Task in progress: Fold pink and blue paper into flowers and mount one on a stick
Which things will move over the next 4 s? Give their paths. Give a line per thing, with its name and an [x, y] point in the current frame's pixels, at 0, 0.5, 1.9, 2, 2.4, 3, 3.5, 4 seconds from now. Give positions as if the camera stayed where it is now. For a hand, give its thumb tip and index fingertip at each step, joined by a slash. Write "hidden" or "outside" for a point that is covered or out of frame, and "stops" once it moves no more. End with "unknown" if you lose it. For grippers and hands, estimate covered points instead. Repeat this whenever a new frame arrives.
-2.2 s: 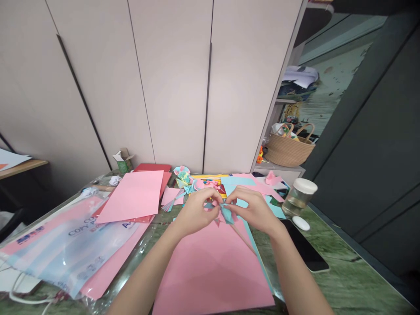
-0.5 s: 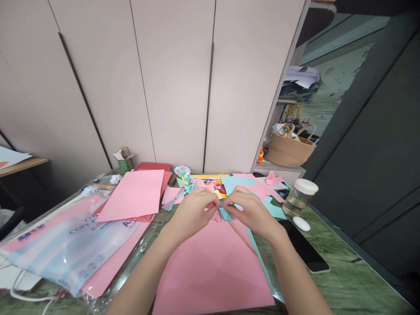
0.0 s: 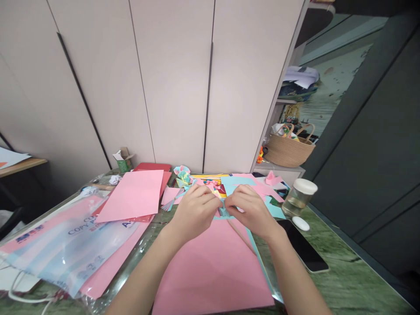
pink and blue origami flower: [222, 210] [225, 208] [223, 221] [223, 221] [225, 219] [225, 215] [224, 198] [221, 198]
left hand: [214, 202]/[218, 212] [216, 203]/[220, 211] [215, 213]/[220, 215] [216, 214]/[220, 215] [216, 213]/[222, 212] [217, 212]/[221, 212] [224, 206]/[223, 179] [218, 204]/[225, 185]
right hand: [229, 203]/[227, 212] [232, 203]/[231, 213] [227, 212]/[227, 214] [228, 212]/[227, 214] [231, 211]/[227, 212] [233, 212]/[230, 214] [235, 196]/[234, 195] [238, 197]/[227, 191]

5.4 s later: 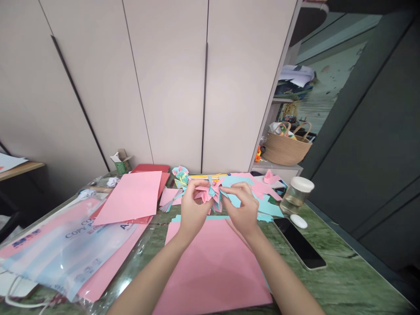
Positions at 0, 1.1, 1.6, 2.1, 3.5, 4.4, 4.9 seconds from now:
left hand: [212, 197]/[208, 186] [212, 198]/[207, 188] [213, 200]/[207, 192] [213, 198]/[206, 190] [214, 197]/[206, 191] [214, 198]/[207, 198] [214, 200]/[206, 199]

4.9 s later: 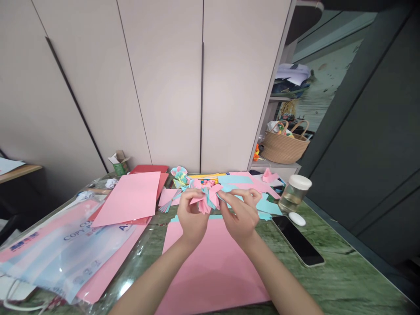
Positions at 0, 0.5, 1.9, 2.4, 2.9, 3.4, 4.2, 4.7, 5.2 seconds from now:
left hand: [211, 199]/[203, 199] [210, 199]/[201, 199] [209, 197]/[200, 190] [212, 195]/[203, 184] [210, 195]/[201, 184] [211, 199]/[205, 191] [215, 201]/[203, 188] [212, 198]/[205, 185] [211, 204]/[213, 187]

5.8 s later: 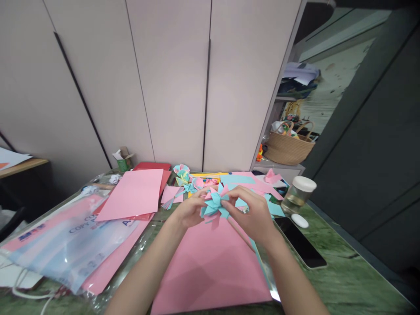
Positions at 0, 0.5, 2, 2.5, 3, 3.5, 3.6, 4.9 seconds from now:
pink and blue origami flower: [215, 204] [216, 204] [210, 187] [211, 188] [219, 198] [220, 203] [223, 203] [223, 200]
left hand: [211, 208]/[214, 195] [213, 208]/[216, 192] [211, 191]/[204, 177] [211, 191]/[203, 179] [221, 203]/[220, 184] [216, 200]/[220, 206] [216, 203]/[223, 209] [220, 205]/[209, 187]
right hand: [226, 201]/[226, 204] [224, 200]/[224, 202] [231, 189]/[228, 188] [231, 189]/[229, 188] [229, 193]/[230, 196] [228, 210]/[225, 210] [232, 214]/[228, 203] [231, 223]/[224, 224]

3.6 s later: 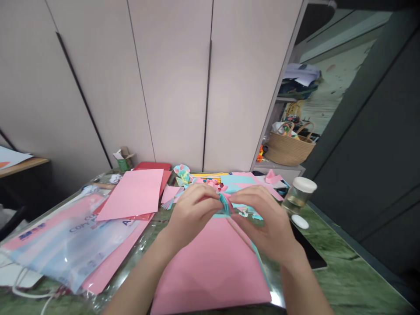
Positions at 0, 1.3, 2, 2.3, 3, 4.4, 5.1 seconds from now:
pink and blue origami flower: [224, 204] [223, 200] [224, 196] [225, 197] [219, 195] [223, 190] [219, 201]
left hand: [216, 203]/[223, 210] [221, 205]/[210, 187] [220, 206]/[216, 191] [225, 204]/[227, 197] [215, 201]/[223, 200] [221, 196]/[221, 188] [220, 193]/[221, 192]
right hand: [233, 214]/[229, 204] [231, 224]/[225, 225] [243, 208]/[242, 194] [232, 200]/[232, 194] [228, 199]/[226, 202] [230, 195]/[232, 194] [230, 202]/[221, 206]

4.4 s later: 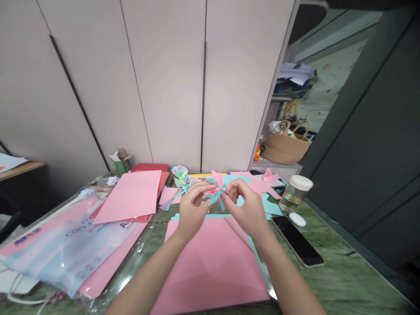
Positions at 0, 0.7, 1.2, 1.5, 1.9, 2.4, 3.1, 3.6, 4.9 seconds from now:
pink and blue origami flower: [219, 190] [215, 201] [213, 205] [213, 207] [213, 207] [218, 197] [214, 198] stops
left hand: [217, 197]/[216, 189] [216, 193]/[217, 192] [214, 195]/[216, 198] [215, 197]/[215, 197] [215, 199]/[214, 205] [219, 208]/[220, 184] [214, 198]/[216, 184] [214, 197]/[217, 185] [216, 195]/[217, 186]
right hand: [225, 195]/[227, 194] [225, 202]/[217, 206] [223, 205]/[216, 208] [223, 203]/[220, 207] [224, 202]/[222, 209] [229, 196]/[226, 202] [226, 201]/[218, 201] [218, 197]/[218, 190] [220, 199]/[219, 196]

